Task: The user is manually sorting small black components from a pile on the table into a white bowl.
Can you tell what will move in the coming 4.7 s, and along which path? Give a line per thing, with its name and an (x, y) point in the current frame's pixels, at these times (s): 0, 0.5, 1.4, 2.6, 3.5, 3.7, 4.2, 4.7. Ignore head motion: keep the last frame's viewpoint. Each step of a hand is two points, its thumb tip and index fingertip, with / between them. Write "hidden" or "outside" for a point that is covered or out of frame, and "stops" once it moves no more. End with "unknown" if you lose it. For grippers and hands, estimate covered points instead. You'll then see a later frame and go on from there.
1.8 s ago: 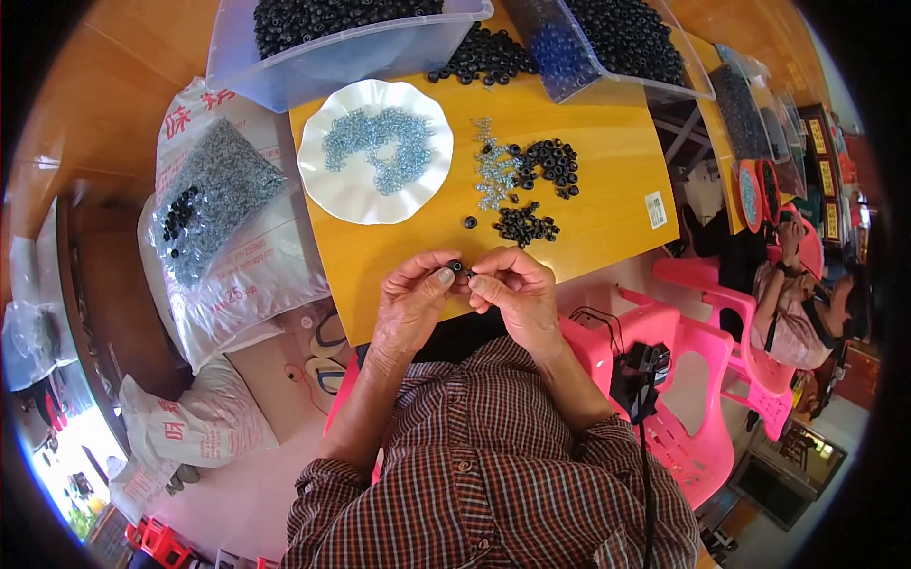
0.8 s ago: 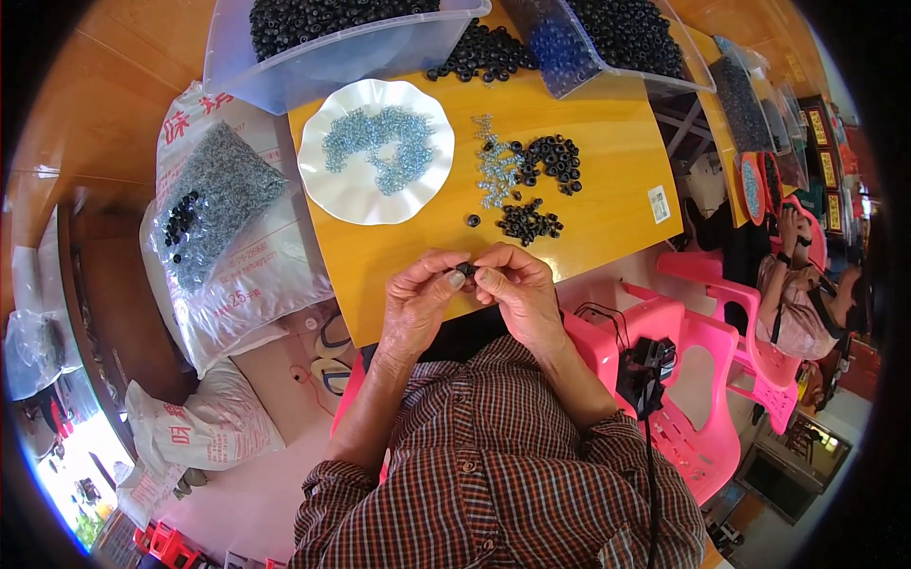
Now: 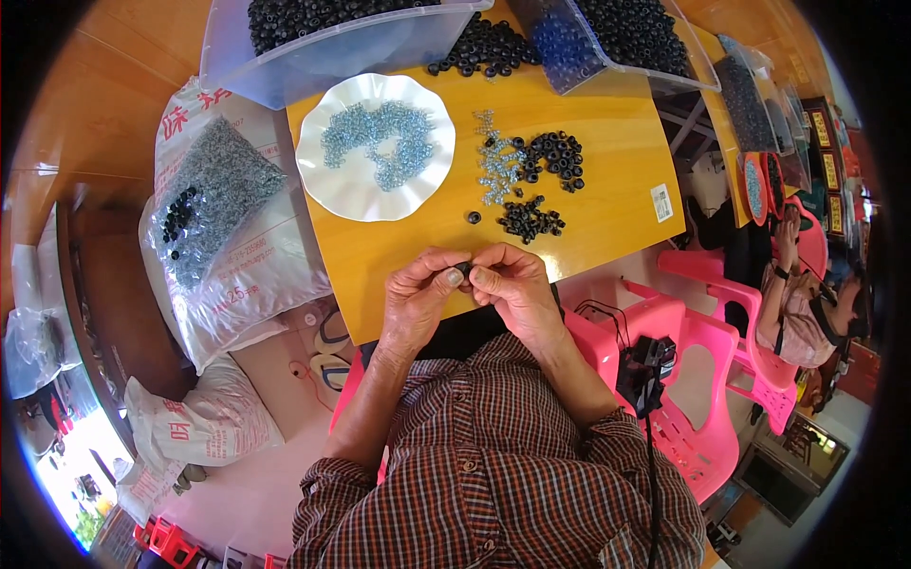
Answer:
round black plastic housing: (463, 267) (462, 271) (459, 261) (443, 260) (392, 237) stops
left hand: (457, 277)/(461, 257) (456, 277)/(460, 261) (451, 270)/(455, 250) (442, 271)/(443, 253) (393, 251)/(386, 227) (389, 254)/(383, 228) (625, 356)/(645, 323) (649, 345)/(664, 327)
right hand: (478, 270)/(478, 265) (475, 272)/(475, 272) (480, 263)/(474, 264) (463, 264)/(461, 266) (476, 271)/(477, 269) (477, 272)/(478, 270) (373, 369)/(368, 370) (326, 383)/(332, 380)

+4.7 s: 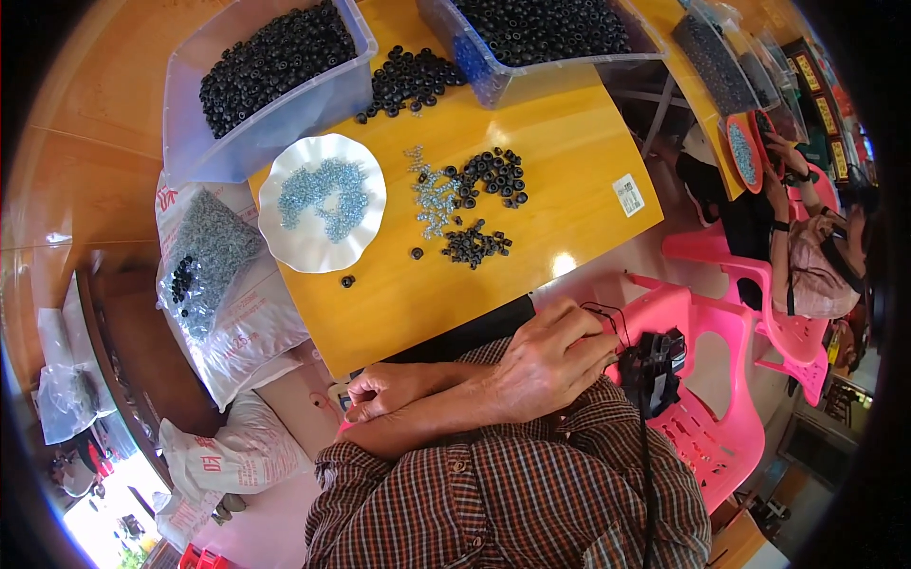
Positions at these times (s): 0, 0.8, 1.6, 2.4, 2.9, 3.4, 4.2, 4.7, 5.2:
round black plastic housing: hidden hidden hidden (436, 270) (417, 290) (421, 294) (425, 304) stops
left hand: (606, 358)/(616, 340) (544, 377)/(557, 359) (470, 325)/(476, 312) (424, 296)/(426, 271) (410, 300)/(414, 279) (410, 304)/(416, 283) (419, 314)/(423, 292) (413, 314)/(422, 299) (407, 308)/(420, 295)
right hand: (312, 413)/(321, 410) (412, 349)/(418, 337) (469, 208)/(477, 196) (446, 279)/(443, 257) (436, 301)/(428, 282) (435, 301)/(429, 290) (440, 309)/(436, 298) (441, 315)/(438, 307) (440, 282)/(436, 274)

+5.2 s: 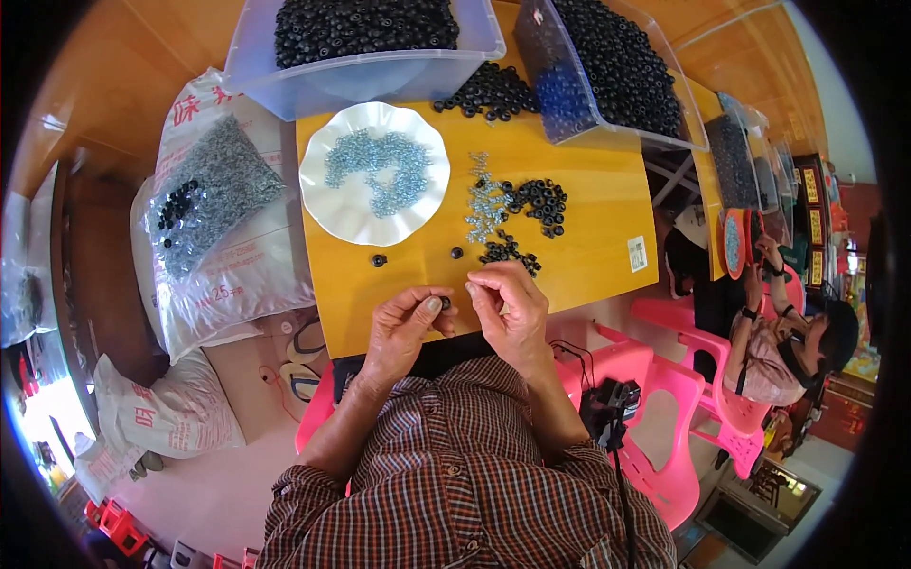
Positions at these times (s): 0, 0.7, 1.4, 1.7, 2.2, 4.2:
right hand: (475, 286)/(478, 277) (452, 230)/(423, 203) (444, 228)/(415, 206) stops

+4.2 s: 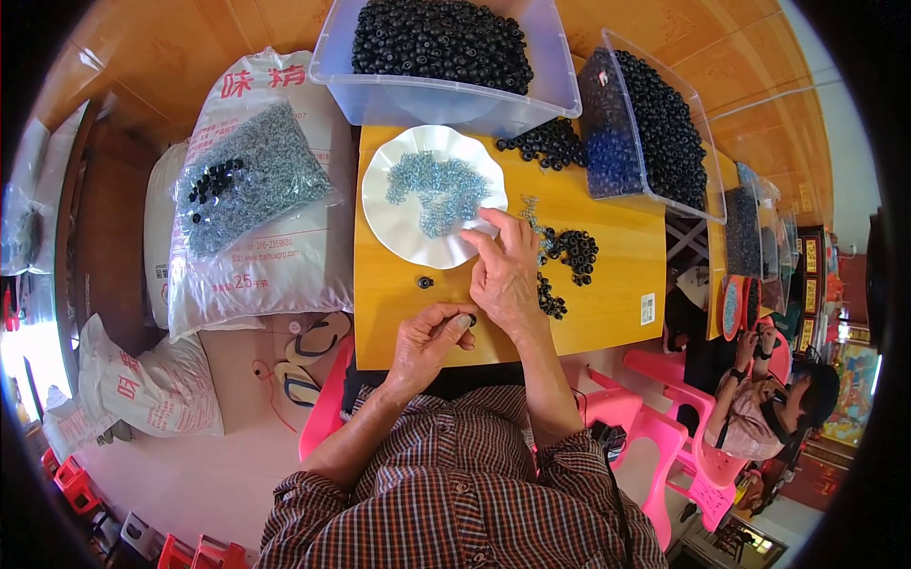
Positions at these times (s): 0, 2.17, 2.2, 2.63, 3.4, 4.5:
right hand: (491, 258)/(470, 233) (494, 248)/(475, 232) (495, 249)/(476, 233) (490, 249)/(470, 232) (468, 262)/(457, 244) (477, 258)/(472, 248)

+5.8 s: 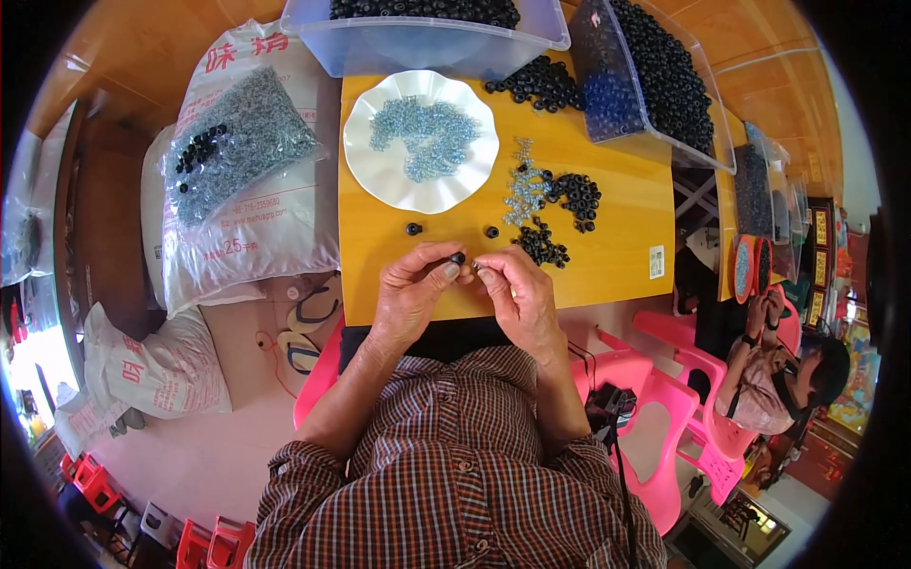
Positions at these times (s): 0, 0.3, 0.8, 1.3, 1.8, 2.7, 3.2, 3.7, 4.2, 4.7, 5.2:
round black plastic housing: (458, 257) (461, 262) (467, 267) (471, 272) (458, 266) (461, 275) stops
small black plastic plunger: hidden hidden hidden hidden hidden hidden hidden hidden (494, 267) (482, 275) (475, 278)
left hand: (450, 270)/(456, 247) (451, 273)/(456, 251) (457, 277)/(465, 256) (460, 280)/(469, 264) (442, 271)/(457, 253) stops
right hand: (487, 270)/(484, 261) (483, 273)/(483, 264) (486, 274)/(489, 269) (483, 278)/(489, 275) (478, 277)/(478, 284) (514, 289)/(519, 284) (526, 261)/(531, 255) (518, 251)/(521, 246) (503, 274)/(498, 258) (491, 282)/(489, 271) (484, 281)/(483, 273)

